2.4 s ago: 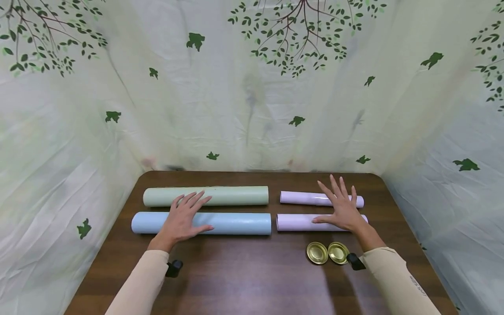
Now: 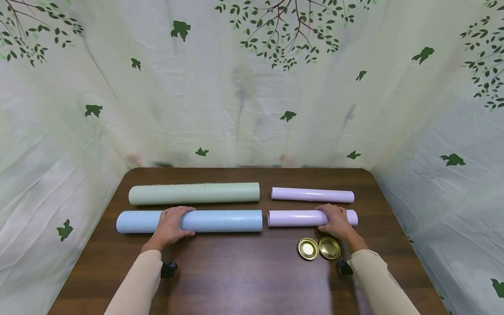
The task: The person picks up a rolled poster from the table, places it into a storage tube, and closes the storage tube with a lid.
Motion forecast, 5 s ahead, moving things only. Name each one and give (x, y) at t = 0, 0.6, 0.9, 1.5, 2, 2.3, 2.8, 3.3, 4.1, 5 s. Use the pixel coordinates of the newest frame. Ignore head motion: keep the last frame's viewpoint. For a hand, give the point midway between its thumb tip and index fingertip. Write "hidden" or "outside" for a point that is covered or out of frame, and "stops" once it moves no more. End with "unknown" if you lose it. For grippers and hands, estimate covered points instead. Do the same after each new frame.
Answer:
light blue storage tube: (190, 221) (190, 221) (190, 221) (190, 221) (190, 222) (188, 222) (184, 216) (182, 208) (185, 204) (189, 203)
rolled lavender poster: (313, 218) (314, 216) (318, 215) (322, 206) (324, 203) (326, 201) (326, 199) (325, 198) (321, 199) (314, 201)
left hand: (188, 220) (188, 221) (189, 221) (188, 221) (189, 221) (187, 221) (184, 216) (181, 208) (184, 203) (188, 203)
right hand: (309, 218) (310, 216) (314, 215) (318, 206) (321, 202) (323, 200) (324, 200) (322, 198) (317, 200) (310, 201)

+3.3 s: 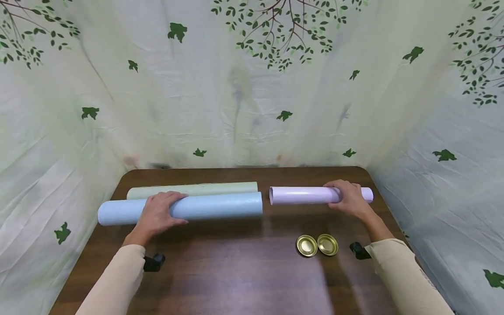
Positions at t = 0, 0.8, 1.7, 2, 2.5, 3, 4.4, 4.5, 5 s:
light blue storage tube: (181, 208) (184, 204) (188, 203) (188, 203) (190, 202) stops
rolled lavender poster: (321, 195) (318, 196) (311, 199) (306, 198) (301, 198) (295, 198) (281, 197) stops
left hand: (180, 208) (183, 203) (187, 203) stops
right hand: (319, 196) (314, 197) (307, 198) (302, 199) (297, 199) (292, 199) (275, 197) (274, 197) (270, 197)

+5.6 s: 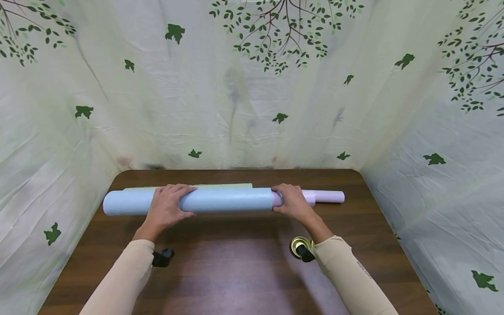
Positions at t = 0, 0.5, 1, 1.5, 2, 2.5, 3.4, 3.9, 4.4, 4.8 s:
right hand: (264, 199) (264, 200) (267, 198) (287, 195) (306, 197) (309, 200) (307, 200) (303, 199) (296, 199) (292, 199)

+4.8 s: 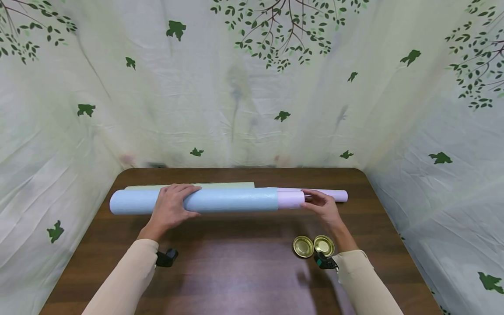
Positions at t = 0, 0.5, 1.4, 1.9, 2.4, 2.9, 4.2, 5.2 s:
right hand: (294, 198) (287, 199) (276, 198) (272, 199) (270, 198) (269, 198) (303, 215) (317, 235)

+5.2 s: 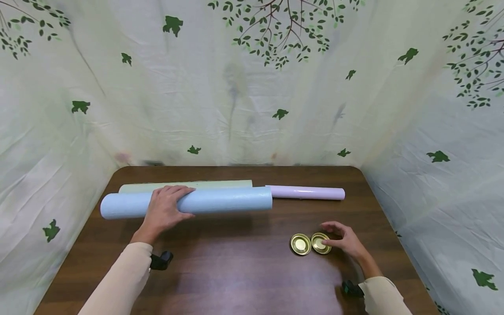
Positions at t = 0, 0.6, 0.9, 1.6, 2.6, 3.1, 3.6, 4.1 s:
gold metal lid: (320, 243) (321, 242) (322, 242) (322, 240) (319, 229) (313, 220) (307, 214) (299, 205)
right hand: (315, 233) (310, 241) (310, 242) (310, 241) (308, 228) (303, 219) (297, 213) (290, 207)

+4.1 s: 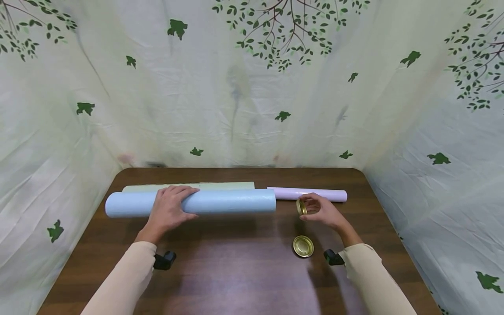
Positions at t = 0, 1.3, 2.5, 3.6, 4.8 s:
gold metal lid: (302, 207) (285, 200) (279, 200) stops
right hand: (292, 209) (277, 200) (270, 197) stops

